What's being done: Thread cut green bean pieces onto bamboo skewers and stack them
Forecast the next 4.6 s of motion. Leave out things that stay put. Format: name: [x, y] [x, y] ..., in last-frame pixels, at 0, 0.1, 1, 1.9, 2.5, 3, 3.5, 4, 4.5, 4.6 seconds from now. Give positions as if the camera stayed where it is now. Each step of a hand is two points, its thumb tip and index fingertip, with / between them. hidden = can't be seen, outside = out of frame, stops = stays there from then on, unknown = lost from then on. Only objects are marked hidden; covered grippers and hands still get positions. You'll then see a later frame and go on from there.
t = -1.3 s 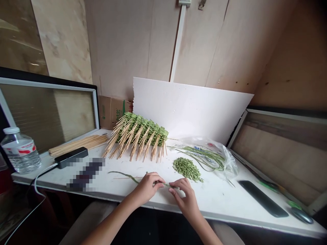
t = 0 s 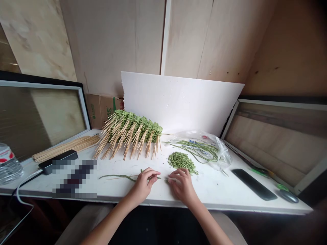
long green bean stalk: [131, 178] [131, 178] [130, 189] [127, 189] [148, 180] [150, 185] [132, 186] [149, 183] stops
left hand: [158, 177]/[161, 175] [158, 178]/[160, 173] [160, 183]/[163, 187] [157, 177]/[161, 173] [159, 179]/[161, 179] [159, 184]/[166, 188] [158, 175]/[163, 175] [160, 181]/[163, 170] [161, 180]/[164, 182] [162, 182]/[164, 186]
right hand: [170, 178]/[167, 177] [169, 177]/[166, 174] [165, 181]/[163, 187] [176, 174]/[170, 172] [169, 177]/[167, 175] [164, 182]/[164, 187] [172, 174]/[172, 176] [166, 180]/[164, 178] [164, 182]/[162, 181] [166, 181]/[163, 184]

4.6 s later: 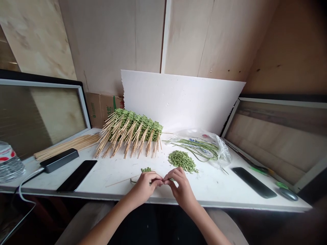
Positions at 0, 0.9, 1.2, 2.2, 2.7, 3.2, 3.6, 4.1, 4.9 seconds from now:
long green bean stalk: [151, 182] [136, 177] [156, 178] [153, 182] [156, 177] [160, 179] [154, 181] [155, 179] [161, 183]
left hand: [162, 180]/[165, 184] [156, 176]/[164, 177] [160, 178]/[162, 174] [159, 182]/[163, 188] [158, 176]/[165, 176] [162, 181]/[164, 174] [162, 179]/[164, 180] [162, 177]/[163, 181] [165, 179]/[164, 174]
right hand: [166, 179]/[163, 182] [169, 176]/[170, 175] [166, 178]/[164, 177] [167, 183]/[167, 185] [177, 170]/[176, 175] [167, 177]/[166, 179] [164, 181]/[164, 181] [173, 172]/[172, 174] [164, 182]/[163, 182]

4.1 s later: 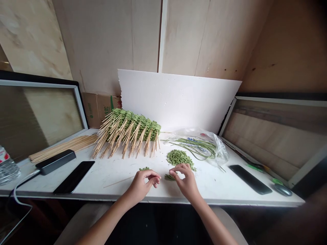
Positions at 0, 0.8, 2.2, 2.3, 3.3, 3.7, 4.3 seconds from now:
long green bean stalk: [153, 178] [159, 182] [155, 177] [156, 180] hidden hidden hidden
bamboo skewer with green bean pieces: [133, 176] [133, 176] [133, 176] [133, 176] [140, 173] [143, 170] [159, 162]
short green bean piece: hidden hidden hidden hidden [165, 168] [169, 166] [178, 163]
left hand: [160, 176]/[161, 180] [163, 177]/[162, 173] [161, 172]/[160, 178] [158, 170]/[158, 176] [127, 179]/[125, 177] [131, 171]/[129, 175] [141, 165]/[140, 169]
right hand: [170, 171]/[170, 173] [162, 181]/[161, 181] [170, 172]/[170, 174] [172, 171]/[173, 174] [168, 172]/[165, 170] [174, 167]/[171, 164] [182, 162]/[179, 160]

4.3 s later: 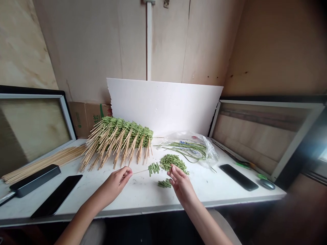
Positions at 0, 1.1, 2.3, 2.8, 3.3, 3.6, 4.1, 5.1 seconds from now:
bamboo skewer with green bean pieces: [147, 170] [150, 172] [151, 172] [152, 173] [152, 172] [153, 172] [154, 174] [150, 170]
left hand: [132, 174]/[131, 178] [136, 177]/[134, 181] [136, 178]/[135, 181] [137, 178]/[135, 181] [136, 177]/[135, 179] [136, 177]/[136, 179] [137, 178]/[137, 180] [134, 175]/[133, 176]
right hand: [172, 167]/[171, 165] [174, 167]/[172, 164] [172, 169]/[172, 166] [171, 170]/[171, 167] [173, 168]/[172, 166] [172, 168]/[172, 168] [169, 171]/[168, 172] [174, 179]/[171, 180]

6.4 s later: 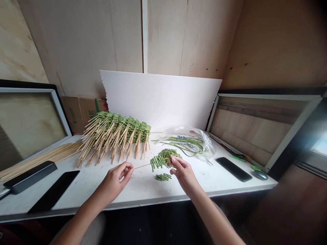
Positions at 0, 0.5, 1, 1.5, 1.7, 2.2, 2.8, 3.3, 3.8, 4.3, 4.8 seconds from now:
short green bean piece: [169, 161] [168, 162] [167, 162] [167, 163] [166, 163] [164, 164] [164, 165] [163, 166] hidden hidden hidden
right hand: [173, 159]/[169, 158] [172, 160]/[170, 159] [172, 160]/[169, 160] [171, 160]/[169, 161] [171, 160]/[169, 161] [169, 161]/[166, 162] [168, 162]/[165, 162] [167, 163]/[165, 163] [170, 160]/[164, 161] [169, 173]/[168, 175] [168, 173]/[167, 173]

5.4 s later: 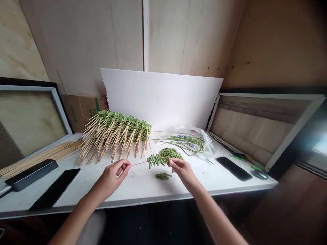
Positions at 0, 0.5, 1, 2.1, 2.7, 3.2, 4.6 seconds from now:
short green bean piece: hidden hidden hidden hidden [169, 170] [171, 162] [167, 162]
right hand: [170, 162]/[168, 162] [175, 160]/[172, 162] [172, 161]/[171, 162] [168, 162]/[166, 162] [168, 170]/[168, 171] [173, 158]/[169, 158] [171, 160]/[169, 160]

